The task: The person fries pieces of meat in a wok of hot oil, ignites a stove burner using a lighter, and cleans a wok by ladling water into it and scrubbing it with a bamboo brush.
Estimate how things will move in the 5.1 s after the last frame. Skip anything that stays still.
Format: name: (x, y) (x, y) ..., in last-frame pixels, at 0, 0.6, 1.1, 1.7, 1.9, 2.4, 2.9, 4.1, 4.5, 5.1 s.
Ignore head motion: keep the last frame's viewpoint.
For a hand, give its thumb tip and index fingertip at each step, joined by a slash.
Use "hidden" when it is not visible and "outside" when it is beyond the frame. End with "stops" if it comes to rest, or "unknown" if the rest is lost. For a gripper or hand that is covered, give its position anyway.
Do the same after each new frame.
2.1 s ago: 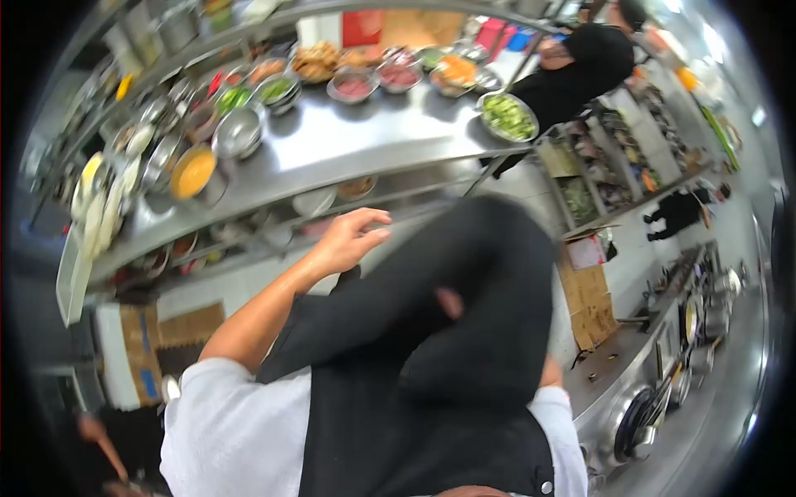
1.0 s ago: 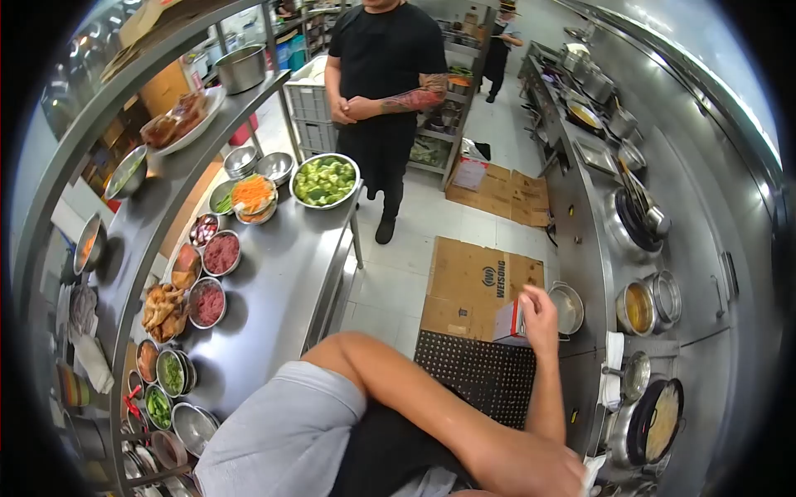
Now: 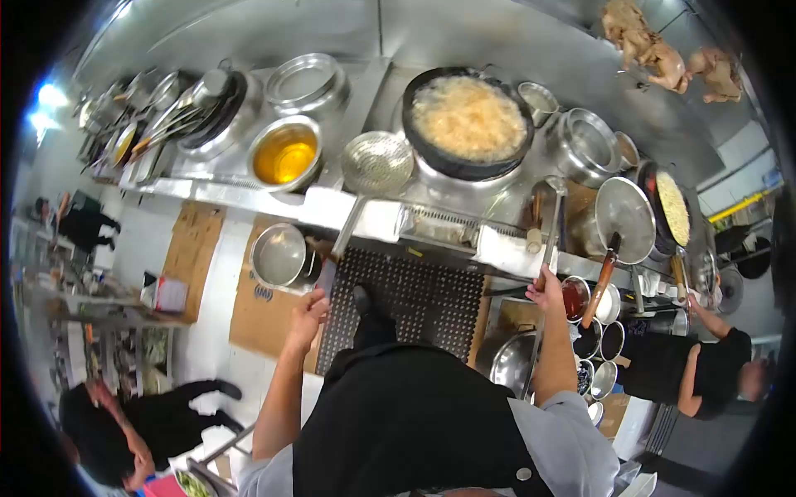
large steel perforated skimmer: (374, 169) (363, 109) (440, 84) (443, 83) (444, 75) (357, 117) (374, 165) stops
long steel ladle with wooden handle: (551, 236) (537, 153) (500, 157) (499, 142) (505, 146) (475, 156) (563, 231) hidden hidden hidden
left hand: (324, 298)/(323, 291) (339, 182)/(335, 183) (409, 124)/(401, 117) (405, 127)/(398, 114) (387, 115)/(384, 102) (343, 192)/(340, 192) (319, 227)/(328, 237) (204, 384)/(209, 386) (188, 353)/(190, 356) (146, 278)/(147, 280)
right hand: (545, 262)/(538, 267) (530, 185)/(540, 176) (488, 163)/(493, 163) (502, 158)/(498, 148) (506, 182)/(518, 162) (476, 202)/(491, 179) (546, 267)/(562, 250) (237, 287)/(242, 281) (192, 221)/(196, 215) (198, 198)/(205, 193)

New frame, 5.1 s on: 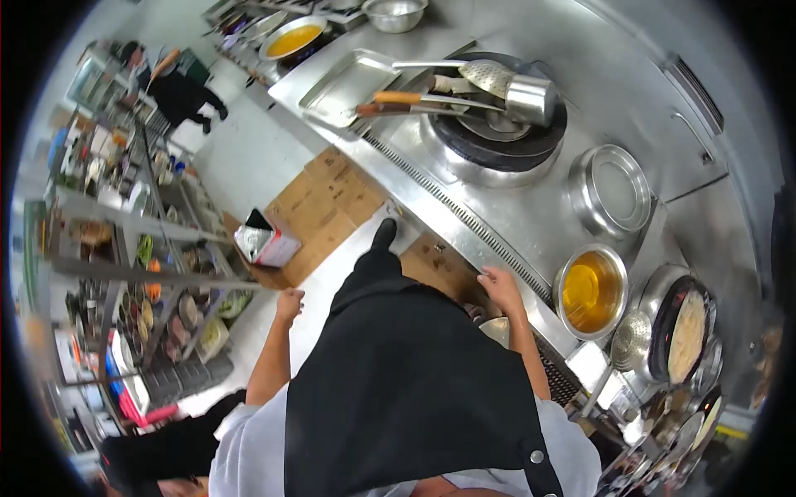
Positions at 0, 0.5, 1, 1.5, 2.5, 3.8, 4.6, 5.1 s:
bunch of long-handled utensils: (450, 94) (460, 99) (467, 116) (465, 109) (382, 74) (355, 66) stops
small steel water scoop pot: (530, 99) (530, 99) (530, 99) (530, 99) (530, 99) (530, 99) (405, 59) (387, 103)
left hand: (302, 288)/(302, 291) (386, 86)/(386, 89) (412, 67)/(414, 59) (430, 109)/(432, 110) (342, 103)/(347, 102) (319, 77)/(319, 83) (336, 184)/(338, 169) (376, 159)/(384, 144)
right hand: (480, 273)/(484, 264) (407, 133)/(398, 143) (425, 113)/(406, 117) (401, 105)/(400, 108) (313, 118)/(321, 119) (343, 85)/(345, 89) (399, 80)/(412, 82) (389, 145)/(397, 128)

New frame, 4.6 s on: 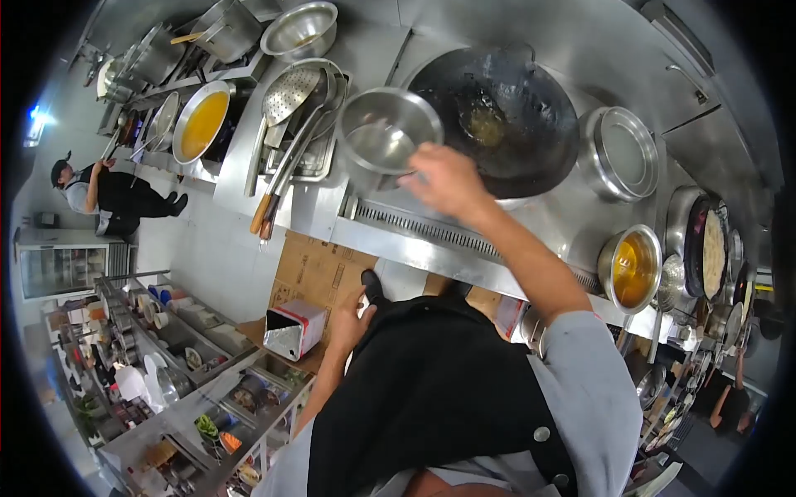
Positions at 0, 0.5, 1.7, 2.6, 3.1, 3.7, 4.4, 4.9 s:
small steel water scoop pot: (388, 132) (381, 189) (536, 310) (579, 87) stops
left hand: (374, 305)/(363, 284) (424, 289)/(423, 266) (509, 326)/(505, 316) (601, 109)/(595, 104) (595, 140)/(592, 126) (602, 132)/(598, 120) (589, 152)/(587, 149) (584, 176)/(580, 173)
right hand: (405, 178)/(421, 172) (411, 241)/(409, 214) (452, 418)/(450, 419) (526, 383)/(519, 387) (626, 172)/(626, 166) (607, 144)/(606, 143) (666, 145)/(668, 146) (670, 130)/(673, 132)

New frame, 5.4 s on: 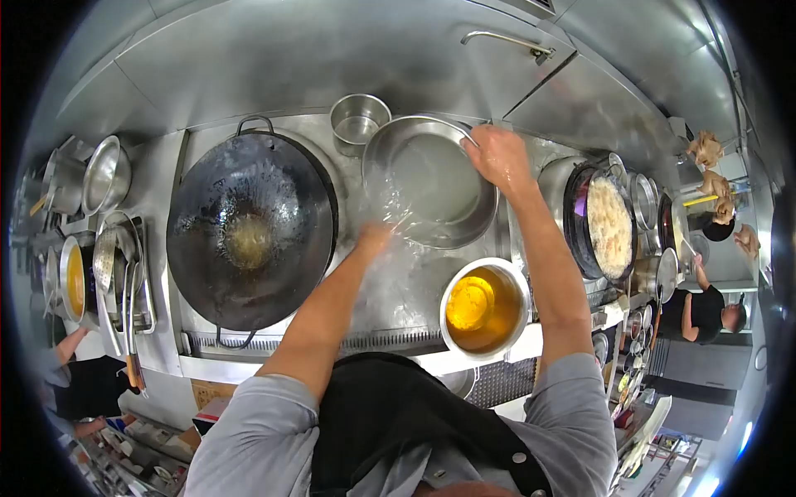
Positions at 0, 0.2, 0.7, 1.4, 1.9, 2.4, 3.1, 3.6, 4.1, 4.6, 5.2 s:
wide-rimmed steel basin: (430, 181) (423, 187) (396, 207) (435, 181) (432, 175) (439, 174) stops
left hand: (389, 230)/(389, 227) (388, 234)/(387, 230) (388, 228)/(390, 227) (386, 212)/(379, 206) (402, 196)/(393, 193) (260, 324)/(253, 324) (262, 331)/(256, 321) (437, 455)/(440, 455) (508, 490)/(506, 491) outside outside
right hand: (470, 141)/(477, 140) (455, 155)/(467, 154) (405, 247)/(416, 240) (499, 152)/(504, 148) (474, 74)/(474, 75) (447, 223)/(458, 204) (400, 453)/(405, 449) outside outside outside outside

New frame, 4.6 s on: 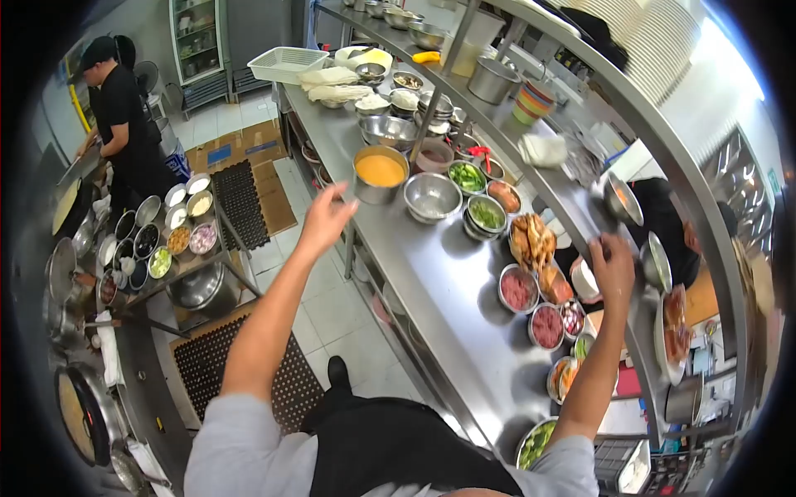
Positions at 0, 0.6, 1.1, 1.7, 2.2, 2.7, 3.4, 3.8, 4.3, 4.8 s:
yellow long-nosed lighter: (425, 57) (403, 59) (337, 420) (339, 488) outside outside hidden hidden hidden hidden
left hand: (355, 203)/(344, 184) (395, 62)/(392, 67) (322, 438)/(341, 434) outside outside outside unknown
right hand: (596, 242)/(606, 236) (580, 247)/(601, 229) (409, 417)/(382, 385) (348, 494)/(347, 486) outside outside unknown

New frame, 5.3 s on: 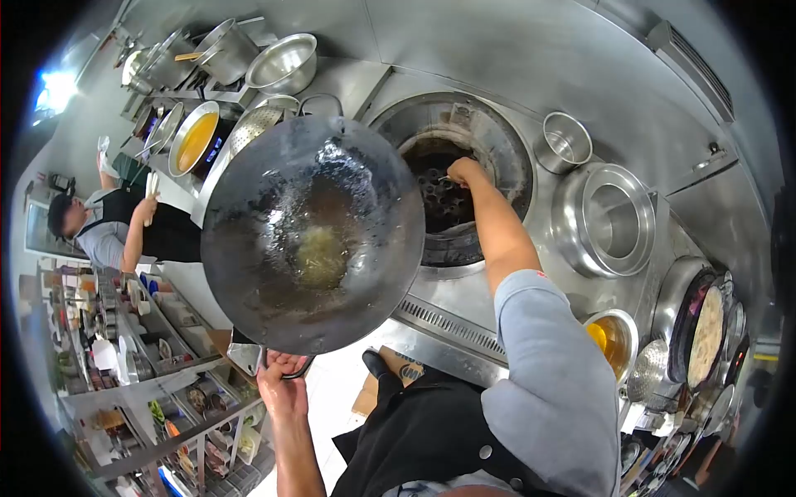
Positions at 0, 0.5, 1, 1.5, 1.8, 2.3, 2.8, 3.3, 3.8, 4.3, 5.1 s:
black two-handled wok: (312, 234) (317, 227) (301, 193) (329, 172) (414, 175) (439, 176) stops
yellow long-nosed lighter: (445, 179) (469, 179) (509, 181) (588, 188) (538, 298) (526, 491) outside hidden hidden hidden hidden
left hand: (290, 362)/(278, 351) (282, 341)/(277, 327) (245, 295)/(237, 287) (264, 262)/(258, 253) (329, 245)/(324, 236) (383, 296)/(388, 281) outside outside outside (368, 440)/(360, 434) (377, 356)/(374, 339)
right hand: (457, 171)/(458, 178) (460, 169)/(464, 174) (458, 168)/(465, 175) (578, 213)/(584, 211) (533, 322)/(549, 315) (512, 493)/(507, 484) outside unknown

